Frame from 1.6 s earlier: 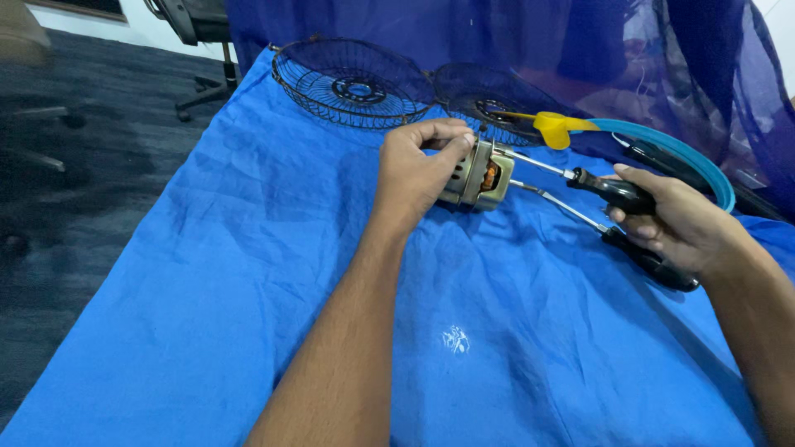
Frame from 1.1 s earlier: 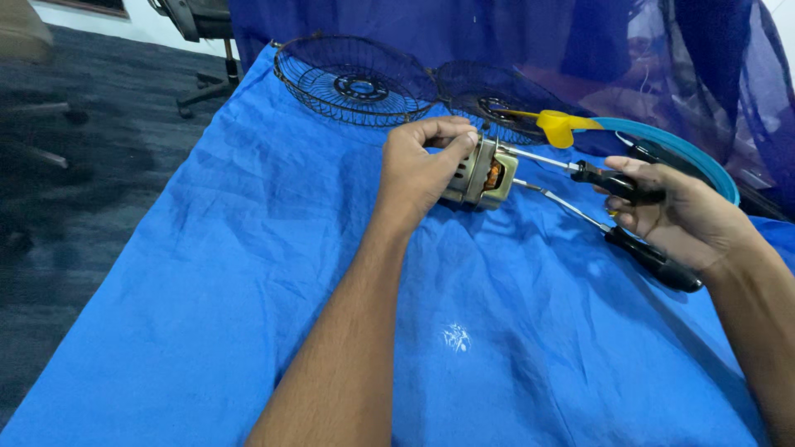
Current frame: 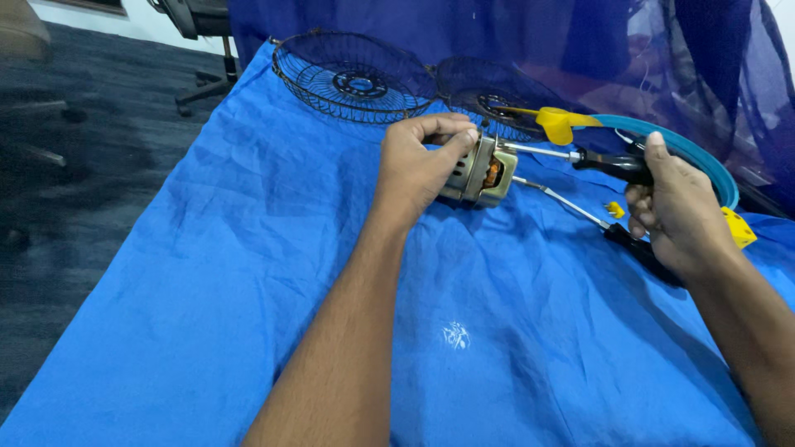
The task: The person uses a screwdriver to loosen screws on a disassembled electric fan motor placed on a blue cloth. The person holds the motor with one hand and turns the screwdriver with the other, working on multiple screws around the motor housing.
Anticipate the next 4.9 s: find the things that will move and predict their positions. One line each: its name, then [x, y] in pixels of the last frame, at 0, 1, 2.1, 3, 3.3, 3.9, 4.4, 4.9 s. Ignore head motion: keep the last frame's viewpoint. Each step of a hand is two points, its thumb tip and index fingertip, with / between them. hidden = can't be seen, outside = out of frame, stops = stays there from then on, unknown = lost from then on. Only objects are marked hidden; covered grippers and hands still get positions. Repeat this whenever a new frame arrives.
right hand: [659, 140]/[634, 167] [662, 151]/[636, 163] [671, 132]/[645, 143] [662, 134]/[654, 140] [671, 138]/[647, 151] [670, 139]/[649, 157] [658, 142]/[623, 166] [672, 139]/[639, 150]

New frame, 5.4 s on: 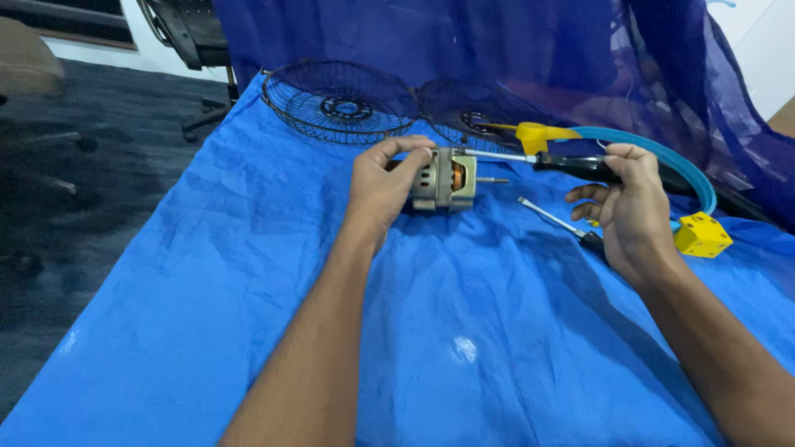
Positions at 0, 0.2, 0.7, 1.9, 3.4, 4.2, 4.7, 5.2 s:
metal fan motor: [440, 180] [440, 178] [442, 183] [444, 190] [462, 197] [436, 162] [436, 161] [455, 168]
black-handled Phillips screwdriver: [544, 161] [543, 160] [545, 167] [547, 179] [537, 142] [537, 150] [557, 135] [542, 155]
left hand: [426, 152]/[432, 147] [424, 150]/[431, 145] [429, 156]/[436, 151] [433, 162]/[439, 154] [451, 180]/[434, 159] [402, 150]/[391, 154] [401, 155]/[396, 157] [422, 156]/[419, 149]
right hand: [616, 158]/[607, 156] [618, 145]/[601, 159] [628, 156]/[592, 173] [628, 151]/[613, 190] [599, 158]/[567, 180] [610, 157]/[598, 155] [635, 147]/[633, 149] [619, 155]/[613, 149]

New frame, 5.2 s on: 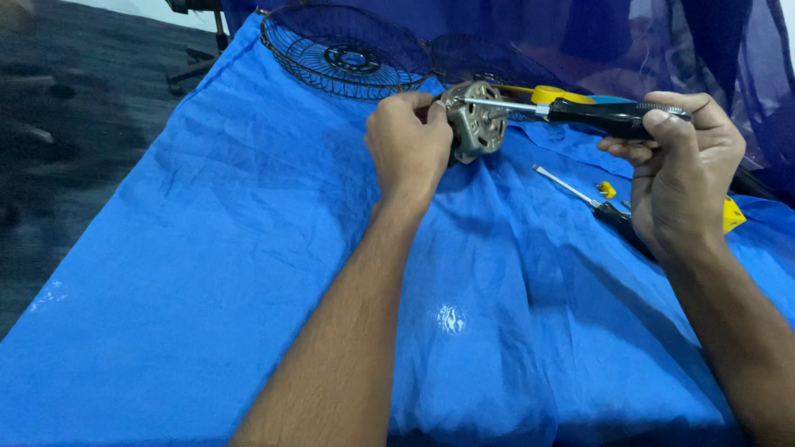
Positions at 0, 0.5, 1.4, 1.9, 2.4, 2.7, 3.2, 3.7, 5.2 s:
black-handled Phillips screwdriver: [569, 112] [583, 113] [566, 130] [564, 133] [564, 136] [564, 135] [538, 160] [548, 157] [541, 172]
left hand: [437, 106]/[433, 99] [430, 86]/[407, 62] [434, 112]/[434, 81] [439, 115]/[439, 84] [441, 112]/[438, 86] [440, 113]/[438, 88] [442, 113]/[439, 87] [443, 111]/[439, 99] [444, 111]/[439, 100]
right hand: [655, 114]/[650, 107] [679, 116]/[675, 117] [644, 132]/[655, 132] [643, 136]/[655, 137] [643, 132]/[653, 137] [642, 126]/[655, 134] [560, 185]/[566, 183] [572, 172]/[577, 182] [562, 178]/[556, 204]

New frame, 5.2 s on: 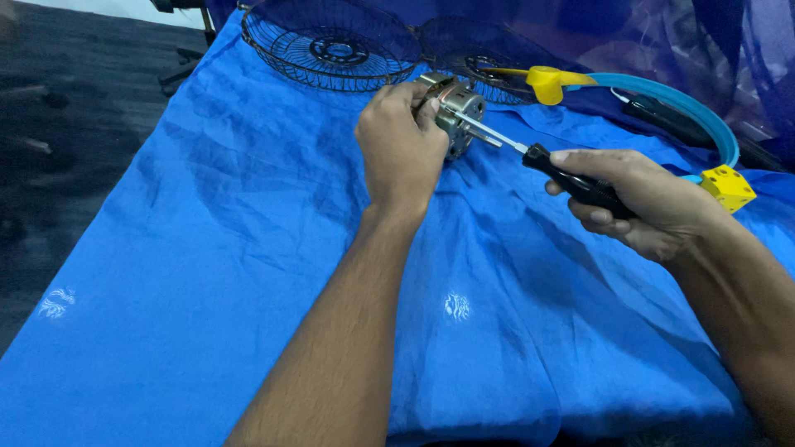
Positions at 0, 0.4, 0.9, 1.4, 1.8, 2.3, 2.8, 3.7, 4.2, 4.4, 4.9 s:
black-handled Phillips screwdriver: [538, 158] [531, 165] [538, 161] [544, 155] [545, 154] [543, 146] [543, 147] [542, 150] [543, 137] [547, 142] [548, 149]
right hand: [560, 163]/[556, 191] [554, 173]/[546, 194] [557, 173]/[557, 181] [577, 165]/[571, 179] [579, 173]/[575, 175] [576, 153]/[565, 161] [576, 160]/[560, 154] [579, 160]/[574, 171] [596, 128]/[591, 168] [606, 141]/[579, 151] [594, 149]/[564, 153]

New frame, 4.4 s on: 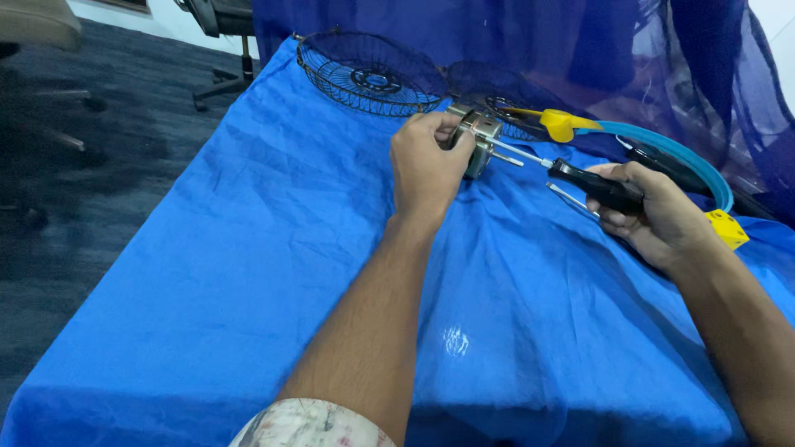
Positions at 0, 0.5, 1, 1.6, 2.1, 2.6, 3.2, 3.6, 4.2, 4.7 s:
left hand: [468, 130]/[460, 120] [467, 131]/[461, 122] [469, 130]/[453, 93] [470, 128]/[449, 107] [466, 123]/[440, 100] [465, 128]/[442, 106] [468, 131]/[449, 114] stops
right hand: [614, 173]/[589, 180] [603, 179]/[575, 182] [606, 176]/[577, 177] [624, 176]/[605, 174] [590, 188]/[588, 162] [604, 179]/[603, 182] [596, 195]/[607, 178] [603, 180]/[594, 173] [591, 191]/[599, 160] [591, 188]/[581, 175]

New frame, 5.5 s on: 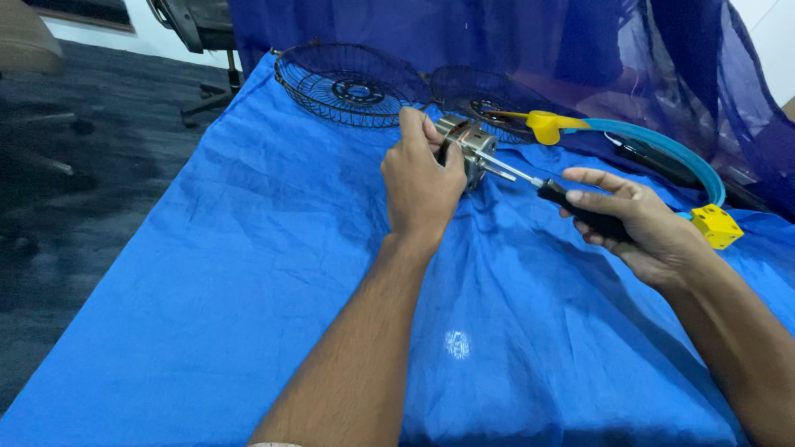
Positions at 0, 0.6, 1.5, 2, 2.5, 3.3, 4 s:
right hand: [576, 198]/[566, 183] [573, 206]/[563, 186] [592, 191]/[571, 188] [587, 204]/[562, 186] [569, 210]/[555, 194] [583, 191]/[575, 184] [583, 194]/[571, 190]

